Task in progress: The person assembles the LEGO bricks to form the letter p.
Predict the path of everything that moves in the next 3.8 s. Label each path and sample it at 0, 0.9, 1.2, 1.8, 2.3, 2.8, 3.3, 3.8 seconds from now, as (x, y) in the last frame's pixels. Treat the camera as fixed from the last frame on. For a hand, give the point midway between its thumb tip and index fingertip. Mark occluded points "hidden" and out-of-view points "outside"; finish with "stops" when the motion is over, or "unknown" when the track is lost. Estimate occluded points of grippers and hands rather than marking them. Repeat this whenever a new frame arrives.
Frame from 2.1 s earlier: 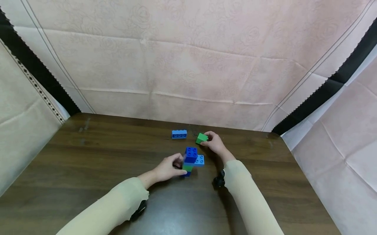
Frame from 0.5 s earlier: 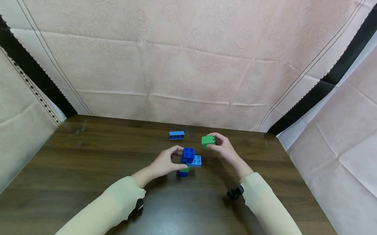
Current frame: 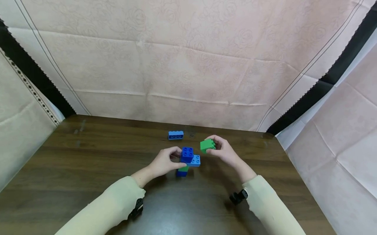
green square LEGO brick: (207, 146) (204, 154) (203, 154) (203, 155) (203, 155) (203, 155) (198, 156) (192, 155)
blue and green LEGO stack: (187, 162) (187, 162) (187, 162) (186, 163) (186, 162) (186, 162) (182, 163) (176, 162)
left hand: (184, 160) (184, 160) (184, 160) (184, 160) (184, 160) (184, 160) (180, 161) (173, 161)
right hand: (204, 146) (198, 154) (198, 154) (197, 156) (197, 158) (196, 158) (200, 148) (195, 131)

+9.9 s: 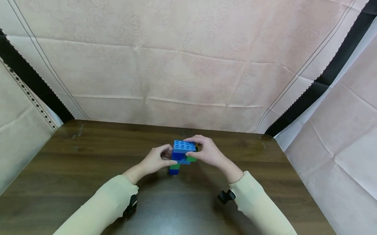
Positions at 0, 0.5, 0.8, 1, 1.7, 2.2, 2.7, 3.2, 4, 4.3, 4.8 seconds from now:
right hand: (184, 147) (182, 144) (176, 145) (177, 145) (177, 146) (178, 145) (178, 145) (177, 146) (186, 146) stops

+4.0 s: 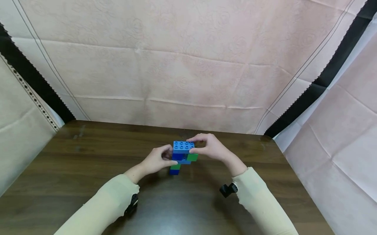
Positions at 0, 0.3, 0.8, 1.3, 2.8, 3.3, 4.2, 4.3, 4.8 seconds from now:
green square LEGO brick: (193, 156) (192, 156) (192, 157) (192, 157) (195, 154) (198, 148) (201, 143) stops
light blue long LEGO brick: (184, 147) (183, 147) (184, 147) (183, 147) (186, 143) (190, 137) (193, 133) (192, 133) (191, 135)
blue and green LEGO stack: (178, 162) (178, 162) (178, 162) (177, 163) (180, 163) (183, 160) (187, 154) stops
left hand: (175, 159) (175, 159) (175, 158) (174, 159) (176, 167) (180, 164) stops
right hand: (187, 146) (186, 147) (186, 147) (187, 147) (190, 143) (195, 137) (198, 134) (197, 134) (196, 137)

